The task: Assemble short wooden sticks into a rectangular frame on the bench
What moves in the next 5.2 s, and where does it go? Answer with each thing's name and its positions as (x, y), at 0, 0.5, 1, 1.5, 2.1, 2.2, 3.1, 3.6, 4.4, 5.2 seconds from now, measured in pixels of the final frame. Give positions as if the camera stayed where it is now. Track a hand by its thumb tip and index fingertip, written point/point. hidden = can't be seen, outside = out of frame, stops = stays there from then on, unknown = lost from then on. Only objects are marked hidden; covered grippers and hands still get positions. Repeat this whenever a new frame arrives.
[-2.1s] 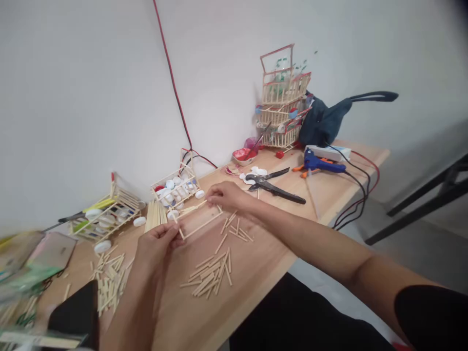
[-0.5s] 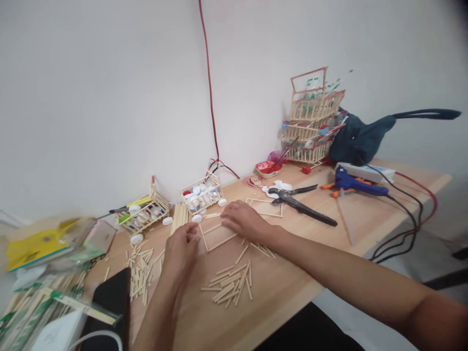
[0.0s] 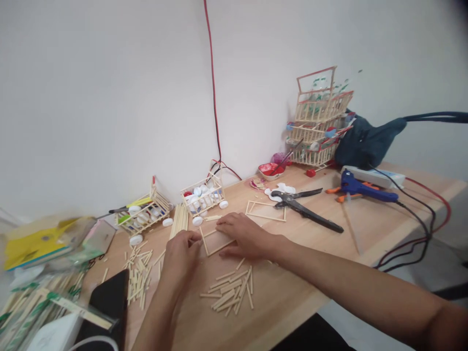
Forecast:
right hand: (221, 257)/(217, 233) (221, 252)/(218, 235) (221, 252)/(217, 237) (219, 254)/(213, 234) (223, 272)/(226, 271) (222, 276)/(225, 275) (226, 240)/(226, 244) (220, 240)/(225, 243) (214, 246)/(221, 244) (218, 239)/(210, 238)

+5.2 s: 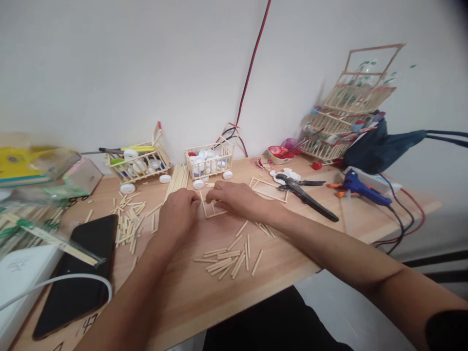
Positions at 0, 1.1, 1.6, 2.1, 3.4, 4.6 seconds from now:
short wooden stick: (214, 207) (236, 196) (237, 201) (235, 201) (244, 196) (240, 197)
right hand: (218, 204)/(209, 202) (239, 195)/(239, 196) (240, 198)/(231, 198) (241, 202)/(230, 197) (244, 186)/(240, 186) (247, 191)/(239, 192)

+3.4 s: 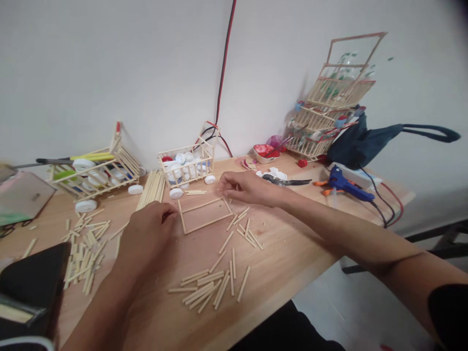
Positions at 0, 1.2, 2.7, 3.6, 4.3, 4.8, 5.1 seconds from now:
left hand: (172, 214)/(176, 219) (172, 213)/(176, 218) (190, 229)/(186, 207) (192, 226)/(189, 213) (175, 221)/(180, 215) (179, 222)/(181, 218) (178, 221)/(179, 220)
right hand: (226, 194)/(223, 193) (229, 199)/(222, 201) (223, 222)/(216, 200) (224, 217)/(217, 201) (203, 236)/(195, 209) (194, 237)/(192, 219) (207, 203)/(197, 199)

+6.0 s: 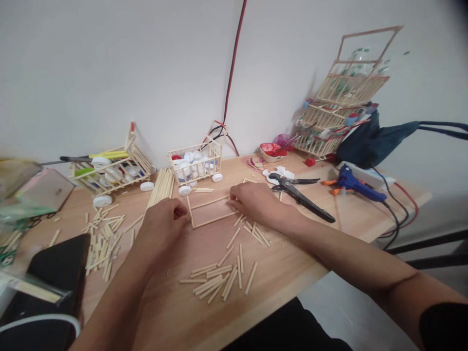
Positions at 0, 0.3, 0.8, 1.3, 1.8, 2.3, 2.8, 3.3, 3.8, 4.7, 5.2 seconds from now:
short wooden stick: (231, 205) (231, 204) (232, 204) (226, 209) (218, 205) hidden hidden hidden hidden hidden hidden
right hand: (229, 202)/(235, 203) (228, 201)/(238, 208) (232, 198)/(239, 208) (232, 206)/(241, 216) (224, 205)/(224, 208) (211, 252)/(210, 256) (205, 258)/(207, 271) (204, 237)/(203, 241) (202, 213)/(202, 221) (201, 220)/(195, 219) (206, 215)/(197, 216)

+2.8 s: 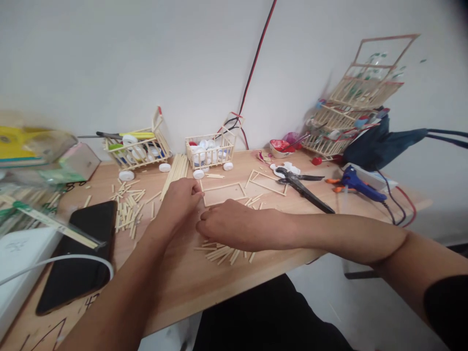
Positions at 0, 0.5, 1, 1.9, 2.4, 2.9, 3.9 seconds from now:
right hand: (217, 228)/(217, 239) (217, 211)/(215, 215) (214, 194)/(214, 200) (213, 199)/(208, 199) (218, 195)/(209, 196) (218, 205)/(209, 202) (222, 207)/(216, 187)

